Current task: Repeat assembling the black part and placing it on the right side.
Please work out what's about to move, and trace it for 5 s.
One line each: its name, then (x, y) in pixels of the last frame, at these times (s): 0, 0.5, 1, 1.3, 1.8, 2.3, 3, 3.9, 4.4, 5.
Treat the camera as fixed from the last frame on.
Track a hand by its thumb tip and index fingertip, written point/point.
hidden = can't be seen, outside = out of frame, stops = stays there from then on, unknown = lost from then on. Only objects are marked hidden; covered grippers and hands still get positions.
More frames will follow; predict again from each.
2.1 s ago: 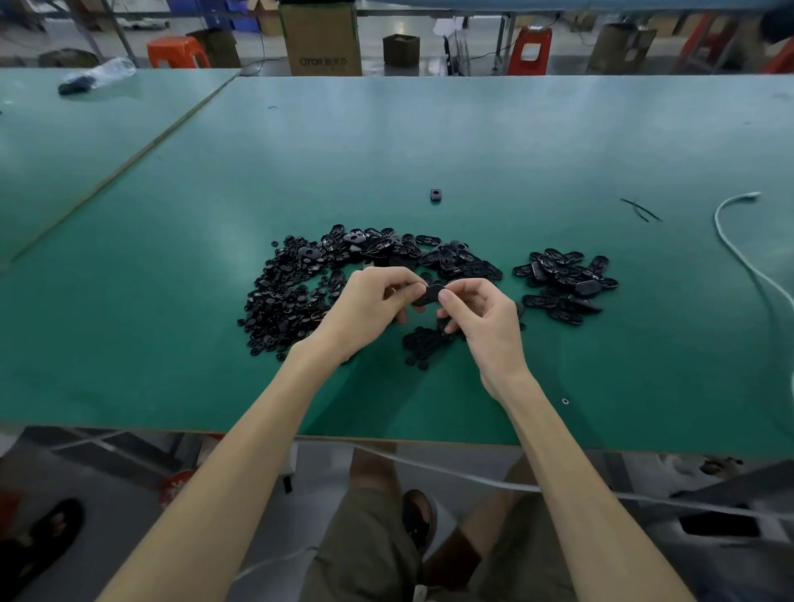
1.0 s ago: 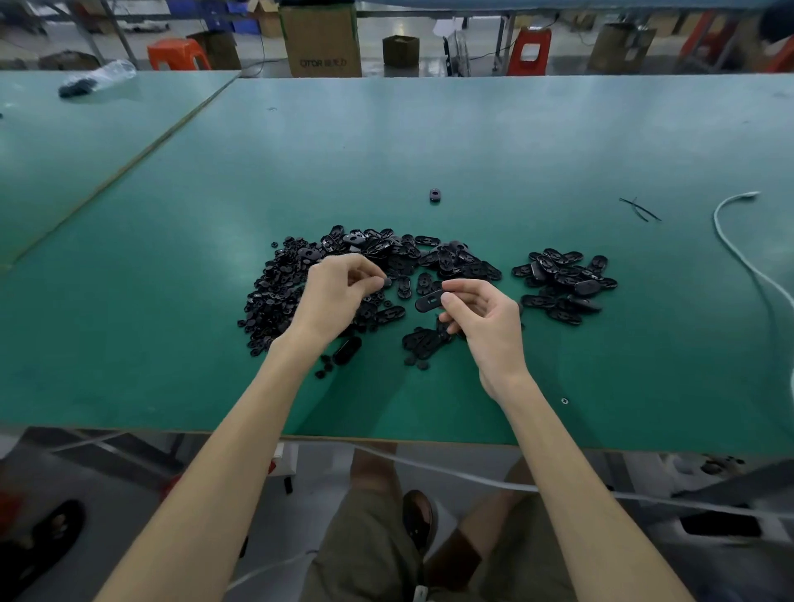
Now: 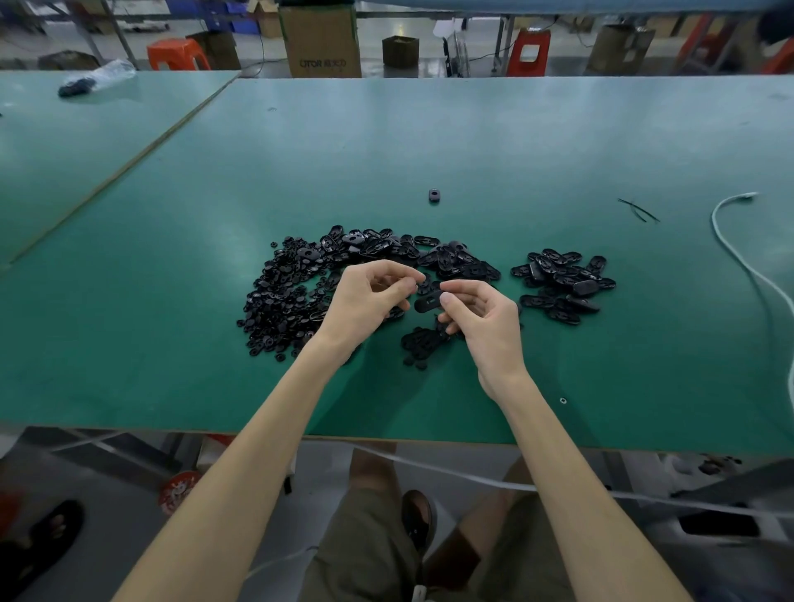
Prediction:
black oval plastic shell: (429, 302) (437, 298) (438, 298) (441, 291) (437, 296) (431, 289) (433, 290) (430, 291) (431, 292) (437, 290)
left hand: (409, 284)/(417, 282) (432, 293)/(434, 292) (431, 294)/(437, 290) (429, 295)/(433, 290) (430, 299)/(434, 287) (424, 300)/(423, 276) (422, 289)/(424, 281) (419, 284)/(422, 282) (425, 285)/(425, 285) (429, 287)/(430, 280)

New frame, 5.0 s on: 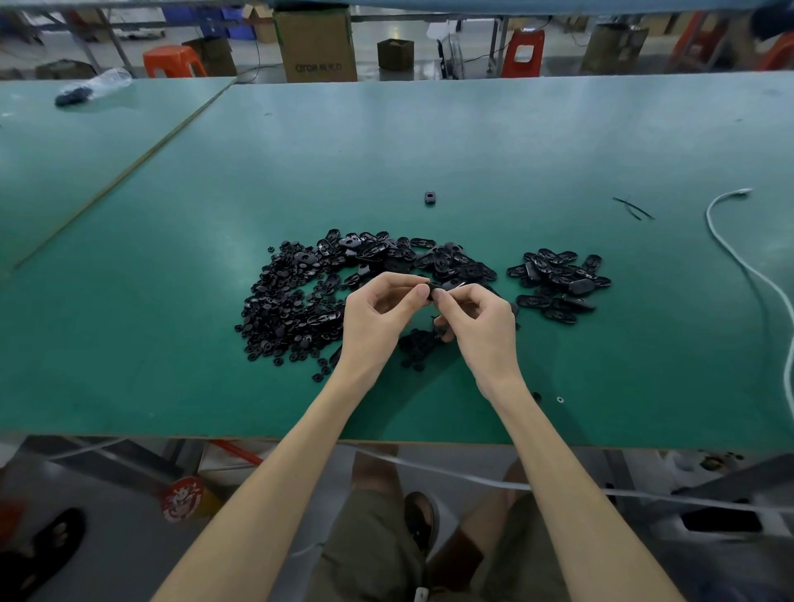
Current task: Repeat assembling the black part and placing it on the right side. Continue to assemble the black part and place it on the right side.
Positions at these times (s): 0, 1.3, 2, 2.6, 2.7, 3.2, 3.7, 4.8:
black oval plastic shell: (433, 292) (438, 304) (432, 304) (436, 301) (439, 299) (553, 249) hidden hidden
left hand: (425, 289)/(426, 283) (432, 305)/(434, 298) (426, 312)/(432, 300) (429, 308)/(432, 295) (431, 304)/(435, 292) (536, 253)/(543, 243) (459, 246)/(470, 247) (363, 280)/(366, 283)
right hand: (438, 291)/(439, 304) (441, 293)/(441, 289) (434, 299)/(439, 292) (441, 295)/(444, 290) (444, 292)/(446, 286) (451, 304)/(447, 297) (440, 300)/(442, 289) (440, 302)/(442, 287)

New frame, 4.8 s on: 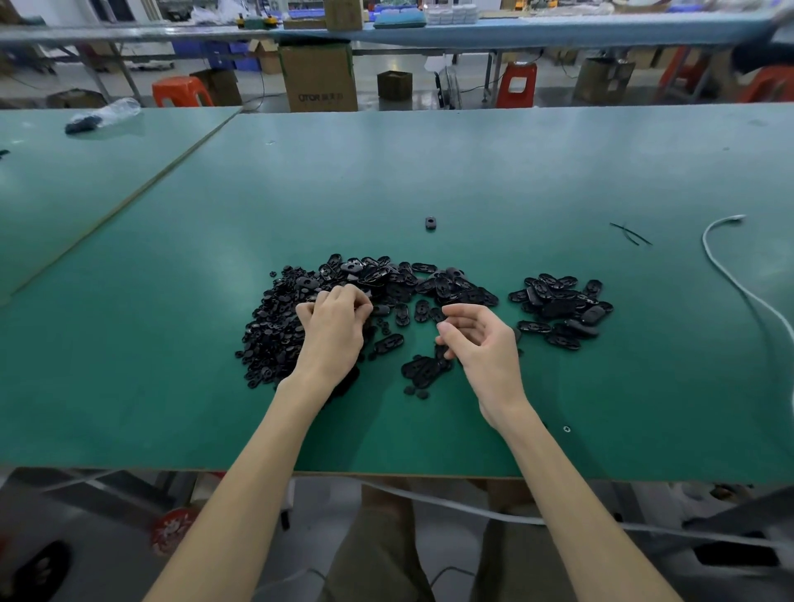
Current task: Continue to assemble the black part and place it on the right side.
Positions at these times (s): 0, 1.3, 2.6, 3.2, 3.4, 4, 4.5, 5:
black oval plastic shell: hidden (408, 318) (428, 295) (443, 290) (442, 295) (439, 296) (434, 295) (427, 295)
left hand: (365, 305)/(368, 308) (377, 277)/(380, 281) (414, 294)/(414, 290) (427, 297)/(428, 295) (426, 298)/(426, 296) (429, 299)/(429, 300) (427, 300)/(424, 299) (424, 297)/(408, 288)
right hand: (443, 327)/(444, 313) (423, 316)/(417, 307) (434, 311)/(437, 288) (437, 307)/(449, 277) (437, 306)/(451, 289) (444, 302)/(450, 296) (439, 305)/(446, 296) (434, 308)/(443, 299)

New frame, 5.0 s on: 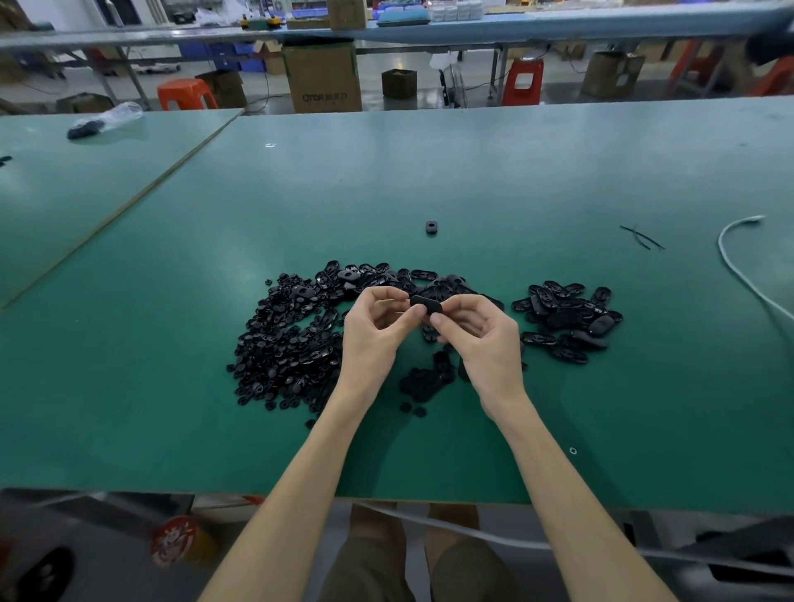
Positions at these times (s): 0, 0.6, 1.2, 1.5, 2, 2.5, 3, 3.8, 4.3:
left hand: (422, 308)/(405, 298) (428, 313)/(424, 300) (431, 317)/(427, 302) (429, 318)/(426, 303) (427, 321)/(424, 307) (428, 319)/(427, 306) (434, 326)/(431, 315) (436, 327)/(431, 321) (434, 327)/(433, 321)

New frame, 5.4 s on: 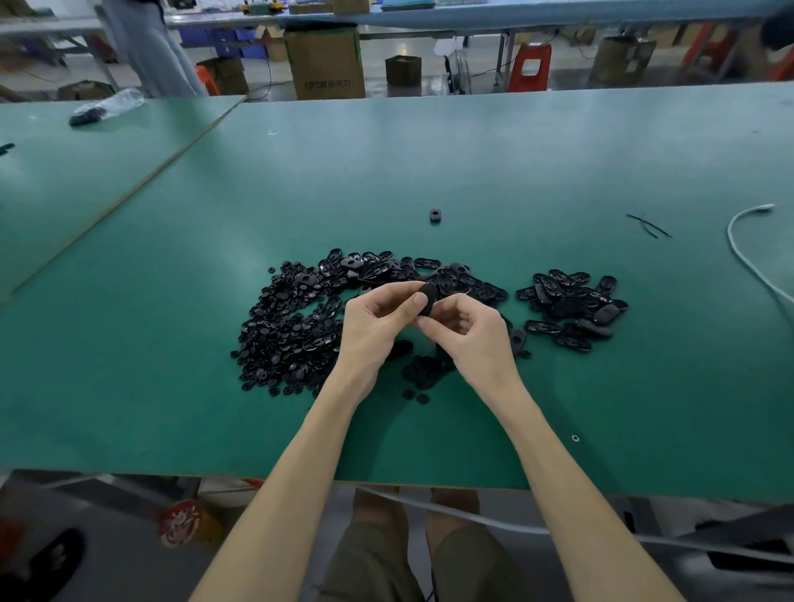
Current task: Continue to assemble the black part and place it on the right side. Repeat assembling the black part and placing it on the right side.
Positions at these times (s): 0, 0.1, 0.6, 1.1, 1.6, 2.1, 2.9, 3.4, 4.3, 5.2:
black oval plastic shell: (427, 298) (425, 297) (433, 302) (435, 304) (430, 306) (425, 308) (429, 304) (435, 305) (545, 290) hidden
left hand: (422, 298)/(424, 286) (420, 300)/(423, 283) (430, 312)/(436, 291) (432, 312)/(436, 292) (427, 315)/(433, 297) (421, 318)/(431, 300) (422, 311)/(430, 294) (427, 313)/(430, 298) (530, 283)/(548, 276) (415, 337)/(410, 326)
right hand: (415, 321)/(428, 320) (419, 315)/(429, 312) (446, 297)/(443, 301) (445, 297)/(445, 303) (442, 303)/(444, 310) (435, 305)/(439, 313) (442, 301)/(444, 307) (445, 301)/(447, 308) (453, 318)/(442, 310) (435, 316)/(431, 308)

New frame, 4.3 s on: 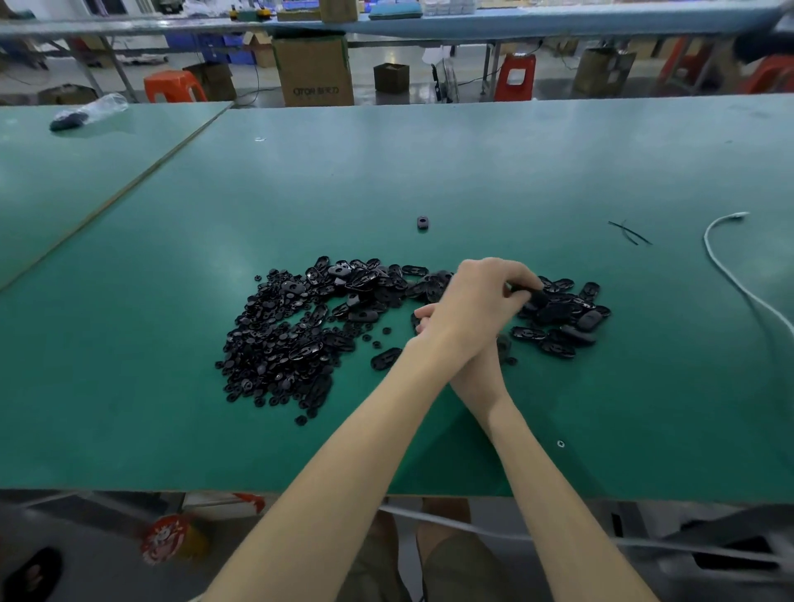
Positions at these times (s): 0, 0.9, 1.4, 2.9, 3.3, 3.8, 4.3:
black oval plastic shell: (386, 359) (387, 360) (405, 325) (422, 311) (421, 306) (424, 302) (430, 305)
left hand: (516, 291)/(534, 283) (404, 344)/(399, 334) (415, 328)/(408, 320) (400, 305)/(403, 304) (409, 305)/(412, 305) (417, 308)/(417, 307) (418, 309)/(417, 310)
right hand: (442, 325)/(431, 317) (423, 323)/(420, 316) (418, 308)/(406, 326) (428, 321)/(427, 304) (423, 319)/(430, 306) (426, 315)/(431, 294) (425, 318)/(436, 295)

